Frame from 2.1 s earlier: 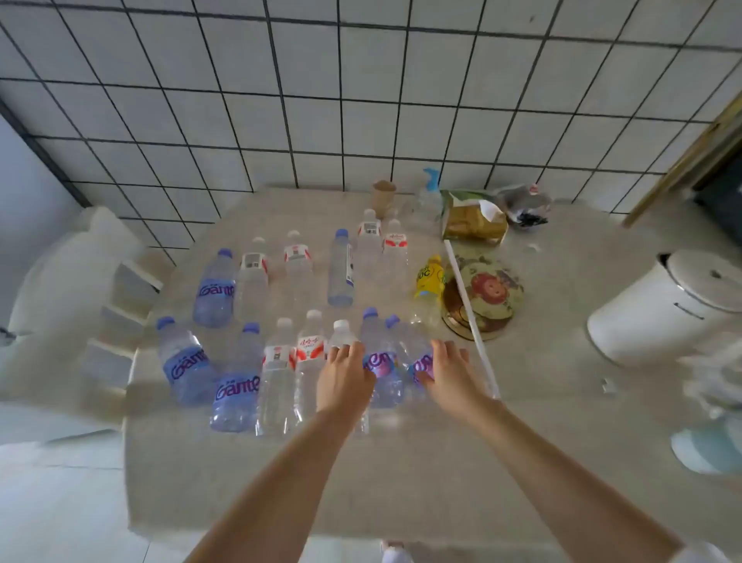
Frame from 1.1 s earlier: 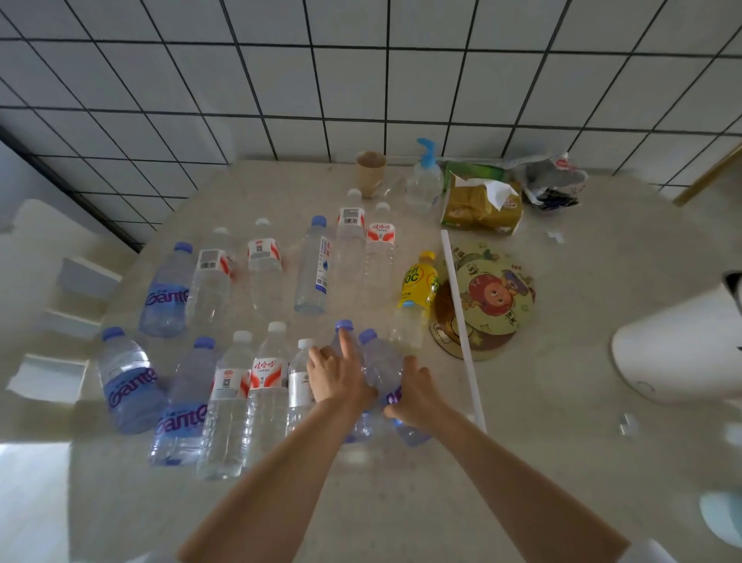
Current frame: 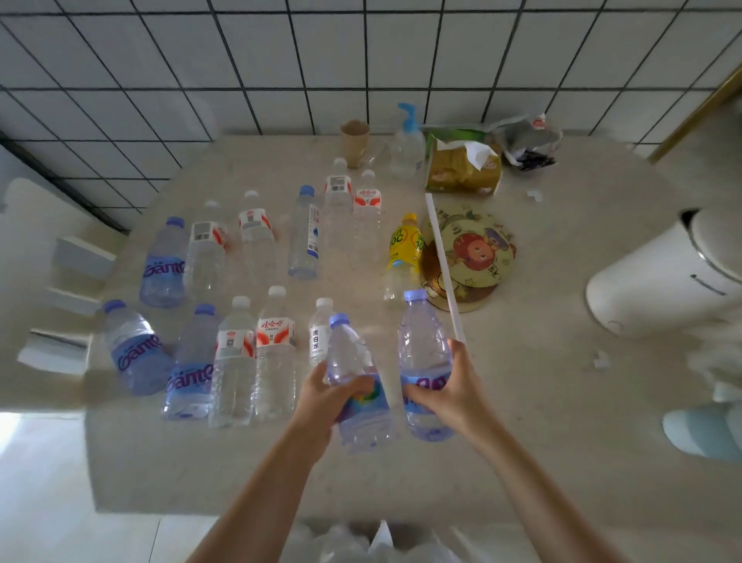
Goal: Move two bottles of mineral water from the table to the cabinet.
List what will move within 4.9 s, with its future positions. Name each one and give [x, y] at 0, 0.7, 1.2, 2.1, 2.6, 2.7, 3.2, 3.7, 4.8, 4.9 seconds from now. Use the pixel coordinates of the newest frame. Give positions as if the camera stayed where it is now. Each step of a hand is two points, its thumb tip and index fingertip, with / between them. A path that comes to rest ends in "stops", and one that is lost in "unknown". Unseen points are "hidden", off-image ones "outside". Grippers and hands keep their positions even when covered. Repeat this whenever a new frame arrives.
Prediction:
blue Ganten water bottle: [356, 385] [373, 470] outside hidden hidden hidden hidden hidden hidden hidden
blue Ganten water bottle: [424, 367] [453, 535] outside hidden hidden hidden hidden hidden hidden hidden
left hand: [379, 388]/[360, 365] [381, 505]/[394, 463] outside unknown
right hand: [398, 390]/[433, 343] [414, 536]/[469, 523] outside unknown

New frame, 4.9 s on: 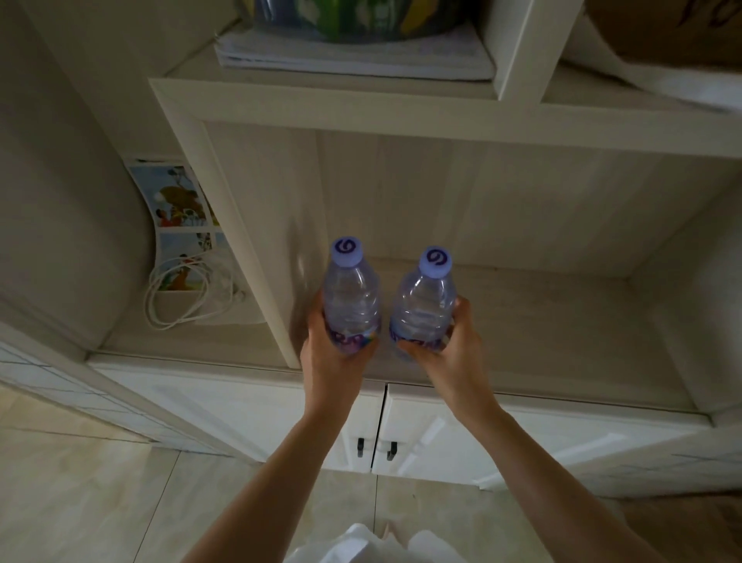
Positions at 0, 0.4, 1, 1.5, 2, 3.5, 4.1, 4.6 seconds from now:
blue Ganten water bottle: [351, 300] [359, 221] [354, 221] [354, 223] [354, 223] hidden hidden hidden
blue Ganten water bottle: [423, 304] [412, 224] [411, 229] [412, 230] [412, 230] hidden hidden hidden
left hand: [383, 336]/[335, 295] [381, 259]/[336, 223] [377, 259]/[335, 223] [355, 294]/[333, 260] [340, 380]/[343, 359] unknown
right hand: [393, 342]/[433, 295] [393, 260]/[422, 228] [393, 268]/[423, 232] [410, 287]/[437, 266] [395, 362]/[395, 334] unknown

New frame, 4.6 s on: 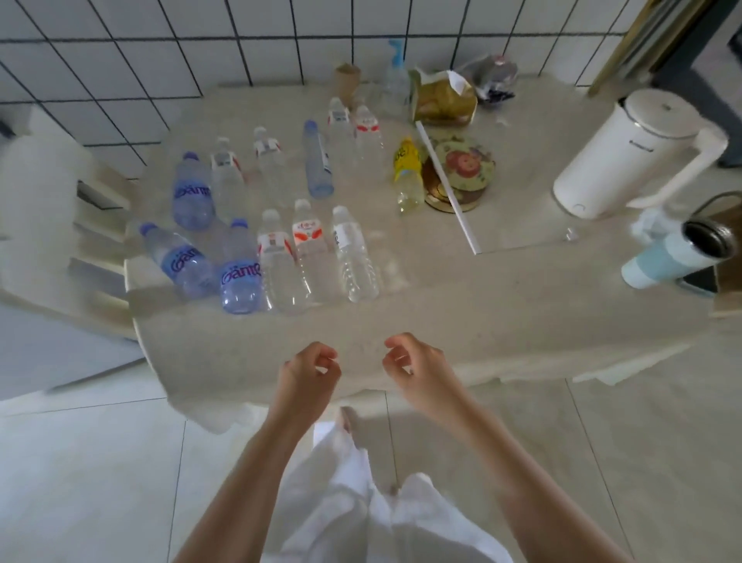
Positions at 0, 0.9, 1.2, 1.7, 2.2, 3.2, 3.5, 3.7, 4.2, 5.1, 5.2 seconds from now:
clear bottle with red and white label: [313, 247] [313, 247] [310, 242] [309, 244] [322, 246] [394, 296] [464, 390] [517, 509] outside hidden hidden
clear bottle with white label: [354, 254] [354, 254] [353, 250] [354, 251] [375, 232] [450, 335] [516, 466] outside outside hidden hidden
left hand: [332, 366]/[338, 359] [324, 251]/[284, 228] [331, 254]/[291, 233] [331, 254]/[286, 233] [338, 243]/[322, 235] [394, 312]/[396, 281] [456, 427]/[477, 370] outside/[541, 497] outside unknown
right hand: [386, 358]/[386, 345] [340, 249]/[363, 242] [340, 252]/[362, 249] [337, 254]/[354, 249] [368, 236]/[373, 234] [433, 332]/[459, 323] [501, 458]/[530, 457] outside outside unknown

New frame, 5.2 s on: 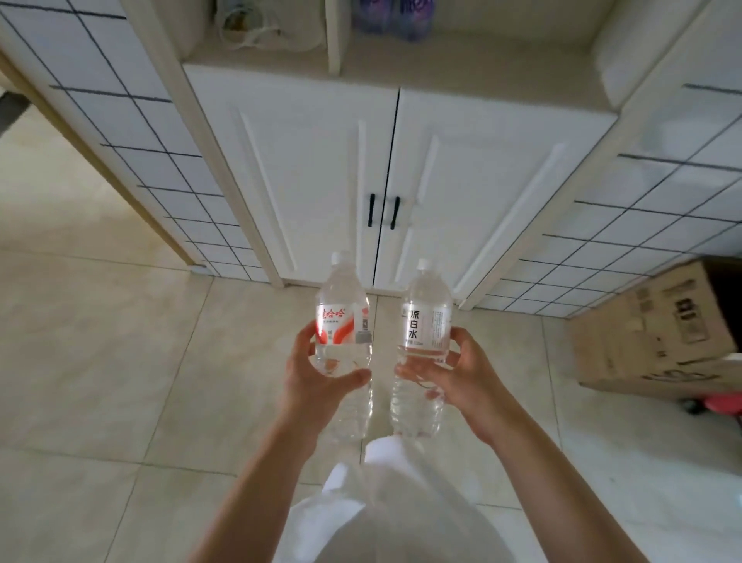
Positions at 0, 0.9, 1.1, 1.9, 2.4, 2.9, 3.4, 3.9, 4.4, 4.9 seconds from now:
clear bottle with red and white label: [344, 345] [448, 41] outside outside outside outside outside stops
clear bottle with white label: [422, 347] [505, 46] outside outside outside outside outside outside stops
left hand: [377, 376]/[329, 322] [458, 103]/[426, 59] [453, 61]/[426, 10] [433, 25]/outside [426, 53]/[399, 21] [461, 35]/[432, 6] [475, 14]/outside [477, 11]/outside [454, 23]/[442, 11] [429, 56]/[432, 42]
right hand: [402, 363]/[426, 333] [476, 94]/[500, 70] [467, 41]/[501, 11] [456, 36]/outside [451, 42]/[490, 8] [473, 34]/[507, 7] [485, 20]/outside [486, 15]/outside [494, 36]/[516, 25] [453, 52]/[450, 42]

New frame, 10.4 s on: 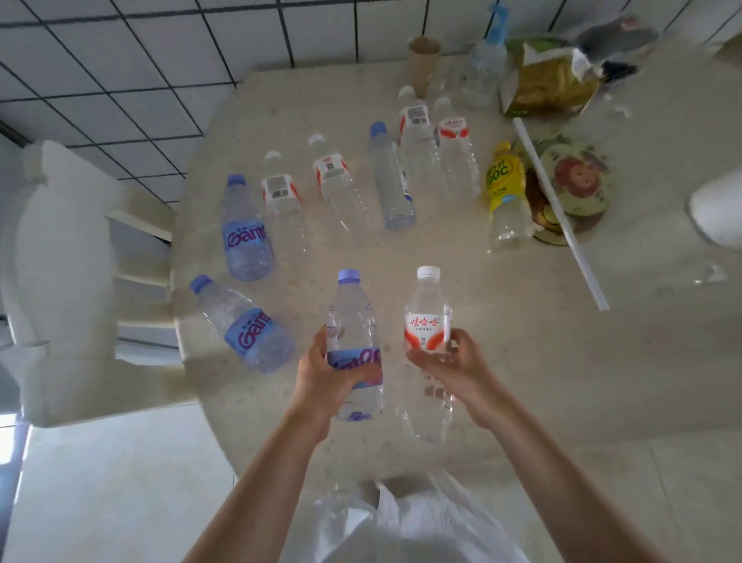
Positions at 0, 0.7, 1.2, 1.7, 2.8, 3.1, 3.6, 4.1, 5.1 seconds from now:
blue Ganten water bottle: [354, 347] [442, 406] outside outside outside hidden hidden hidden hidden
clear bottle with red and white label: [428, 353] [530, 469] outside outside hidden hidden hidden hidden hidden
left hand: [384, 372]/[351, 332] [455, 462]/[450, 384] outside outside unknown
right hand: [406, 354]/[427, 342] [509, 470]/[539, 459] outside outside unknown

